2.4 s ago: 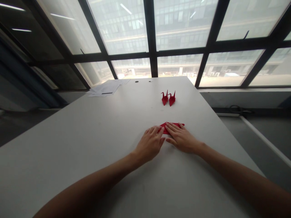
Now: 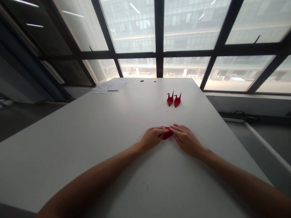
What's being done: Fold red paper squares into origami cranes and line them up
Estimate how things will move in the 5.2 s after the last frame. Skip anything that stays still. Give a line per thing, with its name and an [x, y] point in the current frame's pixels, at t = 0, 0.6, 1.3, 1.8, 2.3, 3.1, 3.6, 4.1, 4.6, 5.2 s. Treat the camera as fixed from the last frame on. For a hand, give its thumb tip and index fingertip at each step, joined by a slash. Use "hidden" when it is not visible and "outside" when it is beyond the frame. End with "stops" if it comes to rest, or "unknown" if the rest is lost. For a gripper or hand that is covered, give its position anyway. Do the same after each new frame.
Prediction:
left hand: [164, 133]/[171, 132] [171, 141]/[173, 131] [171, 144]/[172, 130] [167, 151]/[160, 133] [173, 142]/[171, 127] [167, 132]/[168, 126] [165, 131]/[168, 127] [164, 131]/[165, 132] [164, 133]/[166, 132] [165, 135]/[164, 134]
right hand: [176, 135]/[168, 128] [170, 141]/[170, 127] [169, 140]/[170, 126] [170, 140]/[169, 127] [170, 140]/[169, 127] [170, 139]/[169, 126] [173, 135]/[170, 126] [175, 132]/[171, 130] [178, 128]/[175, 125] [177, 132]/[177, 133]

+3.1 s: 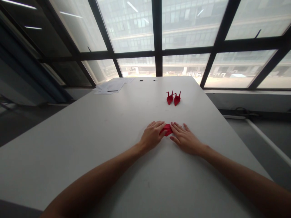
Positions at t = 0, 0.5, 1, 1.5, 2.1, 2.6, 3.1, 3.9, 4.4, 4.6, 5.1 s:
left hand: [167, 131]/[168, 124] [165, 129]/[168, 125] [164, 130]/[165, 131] [164, 131]/[166, 131] [165, 133]/[164, 133] [163, 130]/[161, 128] [162, 131]/[161, 129] [163, 128]/[166, 127] [172, 139]/[172, 127] stops
right hand: [170, 137]/[169, 125] [173, 134]/[170, 124] [175, 131]/[171, 128] [178, 127]/[175, 123] [177, 131]/[177, 131] [177, 131]/[176, 132] [176, 131]/[175, 131] [179, 126]/[175, 127] [179, 132]/[173, 130] [178, 131]/[173, 123] [179, 130]/[183, 120]

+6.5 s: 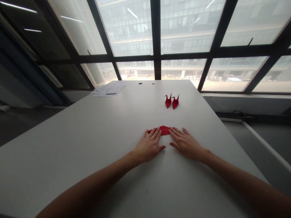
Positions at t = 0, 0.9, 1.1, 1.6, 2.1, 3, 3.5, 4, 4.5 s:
partly folded red origami paper: [164, 130] [167, 132] [168, 132] [169, 134] [169, 134] [171, 133] [170, 132] [171, 134] [171, 135]
left hand: [166, 146]/[163, 132] [165, 136]/[168, 133] [166, 138]/[169, 133] [167, 141]/[170, 139] [169, 143]/[170, 138] [173, 150]/[172, 134] [172, 149]/[172, 135] [173, 150]/[172, 135] [173, 152]/[172, 135]
right hand: [170, 143]/[167, 131] [168, 142]/[166, 142] [175, 134]/[169, 132] [173, 137]/[171, 138] [171, 135]/[170, 133] [172, 134]/[171, 132] [173, 134]/[169, 128] [170, 141]/[169, 129] [171, 140]/[167, 128]

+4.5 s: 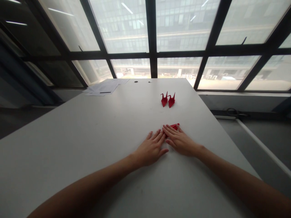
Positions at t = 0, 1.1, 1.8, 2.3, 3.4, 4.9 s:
partly folded red origami paper: [167, 134] [169, 133] [170, 132] [168, 132] [172, 126] [178, 122]
left hand: [169, 151]/[168, 134] [165, 147]/[167, 134] [166, 141]/[166, 138] [168, 131]/[168, 130] [172, 127]/[167, 125] [174, 131]/[174, 128]
right hand: [167, 139]/[163, 127] [168, 142]/[166, 127] [177, 127]/[174, 122] [172, 132]/[172, 123] [173, 126]/[172, 127] [178, 122]/[179, 121]

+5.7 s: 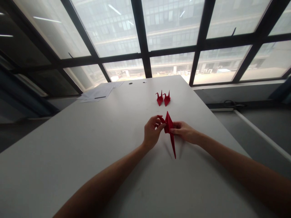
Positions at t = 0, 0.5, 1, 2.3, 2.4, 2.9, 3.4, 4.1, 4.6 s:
partly folded red origami paper: [169, 127] [170, 126] [169, 126] [164, 121] [164, 120] [163, 120] [165, 120] [168, 122] [168, 124]
left hand: [166, 124]/[162, 117] [166, 123]/[168, 126] [169, 125]/[169, 122] [166, 122]/[166, 121] [166, 122]/[165, 121] [165, 122]/[165, 121] [168, 124]/[168, 125] stops
right hand: [170, 131]/[165, 127] [169, 128]/[166, 125] [169, 126]/[168, 124] [168, 128]/[170, 126] [168, 128]/[170, 126] [166, 130]/[167, 128] [173, 123]/[173, 124] [172, 121]/[170, 124] [170, 122]/[170, 126]

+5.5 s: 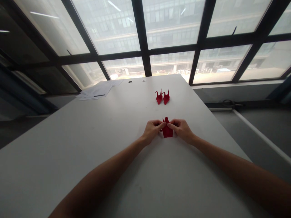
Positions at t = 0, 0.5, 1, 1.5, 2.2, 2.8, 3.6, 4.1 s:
partly folded red origami paper: [167, 128] [168, 131] [168, 133] [168, 133] [168, 133] [164, 127] [168, 122] [168, 126]
left hand: [167, 123]/[166, 127] [167, 123]/[165, 128] [168, 124]/[167, 126] [166, 123]/[167, 125] [167, 122]/[169, 127] [163, 119]/[162, 116] [167, 125]/[164, 119] [168, 130]/[170, 129]
right hand: [167, 124]/[168, 127] [167, 124]/[169, 127] [167, 125]/[169, 128] [167, 125]/[168, 128] [167, 125]/[168, 129] [166, 127]/[166, 120] [171, 122]/[171, 114] [170, 126]/[169, 125]

